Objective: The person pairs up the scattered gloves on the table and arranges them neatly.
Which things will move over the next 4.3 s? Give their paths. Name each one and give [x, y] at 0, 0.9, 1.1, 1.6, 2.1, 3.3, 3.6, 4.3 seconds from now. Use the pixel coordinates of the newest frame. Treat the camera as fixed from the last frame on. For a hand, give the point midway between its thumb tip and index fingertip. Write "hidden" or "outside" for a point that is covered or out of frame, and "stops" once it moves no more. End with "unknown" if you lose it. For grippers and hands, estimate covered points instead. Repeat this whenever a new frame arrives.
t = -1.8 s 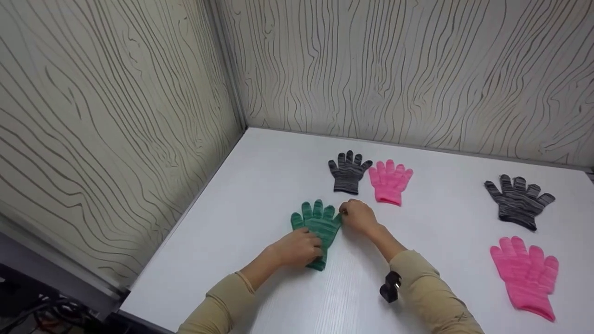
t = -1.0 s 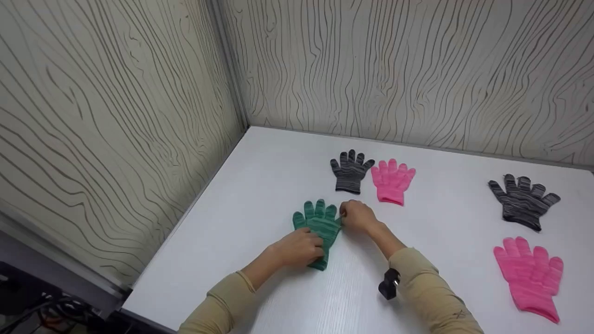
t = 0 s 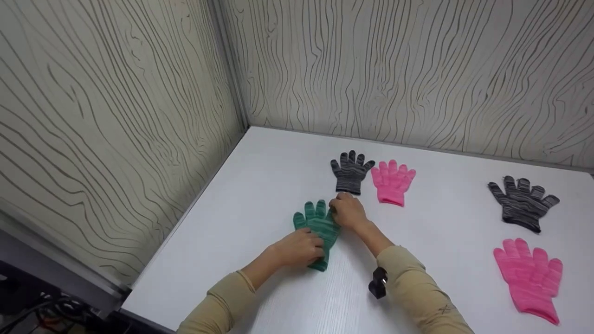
left hand: [327, 263] [327, 262] [327, 263] [327, 263] [326, 263] [323, 260] [328, 254] [341, 210]
right hand: [340, 218] [341, 214] [343, 215] [345, 214] [340, 217] [335, 236] [339, 230] [372, 237]

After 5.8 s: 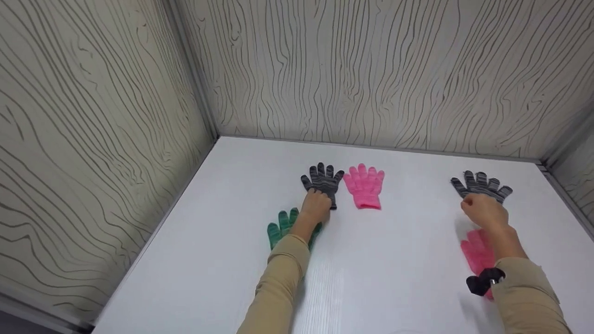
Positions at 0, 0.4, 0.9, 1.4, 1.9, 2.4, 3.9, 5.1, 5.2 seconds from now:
dark gray striped knit glove: [323, 184] [323, 184] [327, 179] [332, 171] [334, 168] [334, 166] [376, 245] [373, 256] [372, 257]
dark gray striped knit glove: [481, 190] [482, 193] [483, 193] [483, 195] [483, 197] [481, 192] [452, 195] [370, 215] [367, 218]
left hand: [333, 213] [334, 212] [329, 193] [327, 177] [331, 171] [331, 169] [376, 256] [374, 288] [375, 288]
right hand: [468, 212] [478, 217] [483, 217] [478, 225] [480, 221] [500, 189] [468, 183] [388, 223] [385, 227]

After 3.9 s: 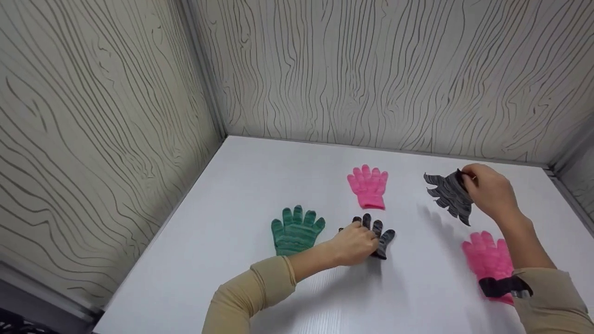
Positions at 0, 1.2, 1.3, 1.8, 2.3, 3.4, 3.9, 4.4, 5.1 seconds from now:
dark gray striped knit glove: [374, 238] [370, 248] [370, 248] [366, 251] [364, 263] [364, 263] hidden hidden hidden
dark gray striped knit glove: [452, 194] [370, 211] [367, 214] [368, 224] [369, 231] [370, 241] [371, 246] stops
left hand: [377, 254] [374, 285] [375, 286] [372, 289] [371, 290] [357, 272] [357, 267] [355, 262] [354, 254]
right hand: [470, 183] [389, 221] [386, 225] [383, 240] [383, 248] [375, 262] [367, 278] [366, 286] [371, 276]

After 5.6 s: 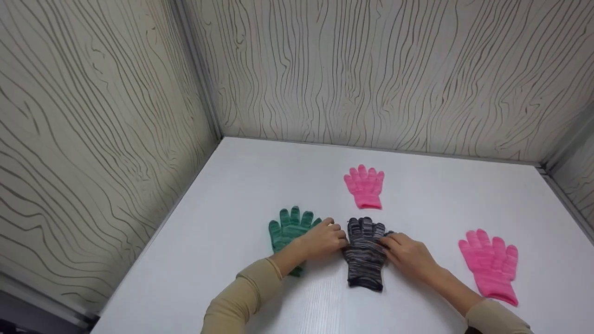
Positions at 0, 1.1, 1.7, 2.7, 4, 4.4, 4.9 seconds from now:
left hand: [350, 252] [348, 247] [348, 246] [349, 249] [375, 271] [378, 289] [377, 290]
right hand: [389, 253] [394, 247] [395, 245] [392, 243] [392, 245] [392, 245] [389, 234]

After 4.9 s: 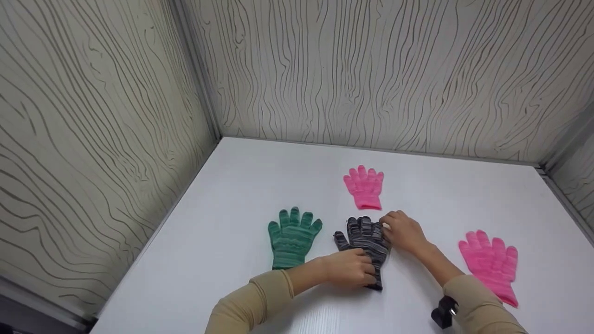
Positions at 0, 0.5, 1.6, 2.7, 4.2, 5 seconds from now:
right hand: [389, 235] [385, 233] [381, 231] [383, 232] [369, 225] [371, 225]

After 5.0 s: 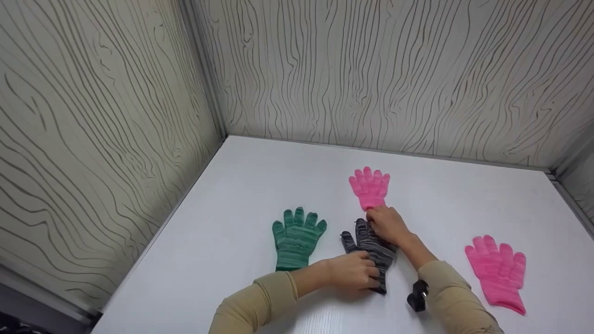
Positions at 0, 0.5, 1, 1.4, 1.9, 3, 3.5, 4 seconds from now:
right hand: [376, 227] [376, 227] [372, 228] [373, 225] [364, 231] [364, 231] [388, 231] [392, 250]

